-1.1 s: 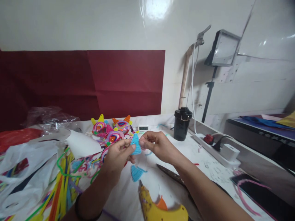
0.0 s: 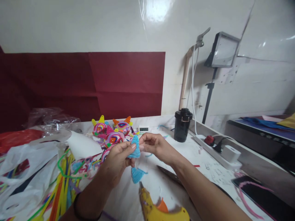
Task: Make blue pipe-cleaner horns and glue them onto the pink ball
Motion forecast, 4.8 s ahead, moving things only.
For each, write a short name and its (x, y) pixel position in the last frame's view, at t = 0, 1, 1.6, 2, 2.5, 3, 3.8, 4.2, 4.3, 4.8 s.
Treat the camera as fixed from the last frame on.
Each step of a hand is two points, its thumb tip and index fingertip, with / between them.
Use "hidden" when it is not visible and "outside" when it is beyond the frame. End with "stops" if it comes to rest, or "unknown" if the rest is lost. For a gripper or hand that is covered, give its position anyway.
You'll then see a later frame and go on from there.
blue pipe-cleaner horn: (135, 148) (133, 148) (131, 153) (132, 153) (131, 154) (134, 146) (134, 149) (129, 155) (130, 162) (129, 172)
left hand: (138, 145)/(137, 152) (135, 141)/(132, 146) (132, 142)/(130, 146) (134, 143)/(131, 147) (132, 141)/(129, 148) (134, 141)/(134, 150) (137, 155)/(133, 165) (136, 163)/(133, 173) (136, 167)/(132, 178) (140, 171)/(137, 171)
right hand: (138, 147)/(140, 146) (135, 144)/(138, 151) (132, 148)/(135, 150) (132, 148)/(138, 152) (132, 148)/(137, 153) (135, 146)/(139, 149) (133, 151)/(141, 154) (129, 154)/(136, 160) (129, 153)/(135, 161) (128, 163)/(134, 166)

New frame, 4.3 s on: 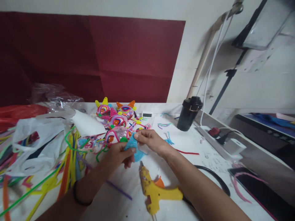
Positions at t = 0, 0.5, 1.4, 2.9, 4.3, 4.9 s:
blue pipe-cleaner horn: (132, 143) (130, 151) (134, 150) (133, 145) (133, 147) (136, 148)
left hand: (138, 149)/(133, 157) (141, 152)/(138, 152) (134, 146)/(137, 148) (131, 148)/(127, 145) (132, 150)/(125, 144) (133, 149)/(131, 147)
right hand: (132, 136)/(137, 143) (130, 144)/(135, 147) (131, 143)/(138, 145) (137, 149)/(141, 150) (137, 153)/(141, 154) (140, 153)/(143, 154)

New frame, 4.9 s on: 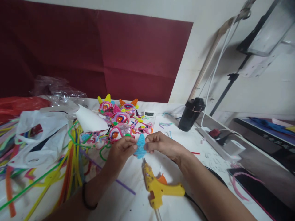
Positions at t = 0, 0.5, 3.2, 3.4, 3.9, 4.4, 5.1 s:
yellow hot glue gun: (155, 187) (155, 187) hidden (163, 182) stops
left hand: (138, 146)/(136, 144) (139, 148)/(135, 144) (141, 151)/(140, 147) stops

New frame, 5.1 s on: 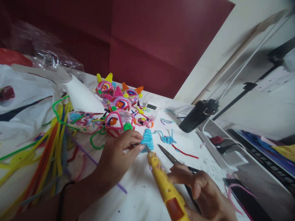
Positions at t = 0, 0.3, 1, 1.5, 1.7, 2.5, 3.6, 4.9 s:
blue pipe-cleaner horn: (147, 139) (146, 139) (144, 138) (137, 130) (138, 130) (148, 139) (145, 141) (144, 141)
yellow hot glue gun: (168, 190) (167, 189) (174, 196) (160, 198) (150, 199) (153, 202) stops
left hand: (143, 146)/(142, 141) (142, 145)/(141, 139) (141, 142)/(138, 137) (137, 133)/(131, 129) (138, 135)/(132, 131) (141, 143)/(143, 145) (139, 142)/(142, 147) (139, 145)/(141, 149)
right hand: (176, 202)/(194, 199) (175, 199)/(191, 196) (188, 211)/(199, 201) (172, 210)/(175, 202) (162, 211)/(159, 204) (152, 142)/(155, 153) (150, 142)/(152, 154) (148, 144)/(149, 154)

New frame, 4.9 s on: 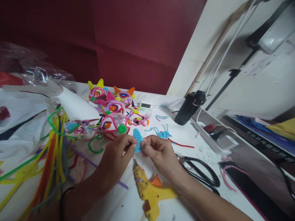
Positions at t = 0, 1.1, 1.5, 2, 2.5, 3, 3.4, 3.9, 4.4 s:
blue pipe-cleaner horn: (137, 139) (137, 140) (138, 141) (138, 142) (140, 143) (141, 140) (142, 139) stops
left hand: (134, 144)/(135, 147) (135, 145)/(129, 138) (135, 146)/(129, 137) (136, 149)/(131, 135) (138, 144)/(137, 141) (138, 148)/(137, 155) (137, 147)/(139, 148) (140, 149)/(138, 143) (140, 148)/(138, 150)
right hand: (140, 141)/(143, 151) (138, 145)/(142, 152) (139, 148)/(142, 152) (139, 149)/(144, 153) (143, 146)/(147, 151) (143, 147)/(148, 152) (143, 145)/(147, 150) (145, 142)/(149, 148) (144, 142)/(149, 149)

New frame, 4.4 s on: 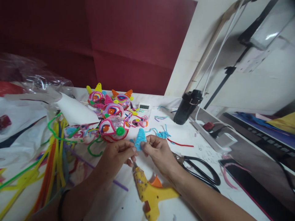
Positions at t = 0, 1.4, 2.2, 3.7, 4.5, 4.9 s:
blue pipe-cleaner horn: (141, 139) (141, 139) (139, 142) (136, 141) (140, 151) (140, 151)
left hand: (138, 149)/(136, 151) (137, 148)/(135, 153) (136, 147)/(136, 150) (135, 145)/(135, 149) (141, 152)/(139, 160) (141, 153)/(139, 159)
right hand: (142, 144)/(147, 150) (142, 143)/(147, 149) (140, 147)/(145, 153) (137, 144)/(143, 152) (138, 142)/(142, 147) (138, 141)/(142, 148)

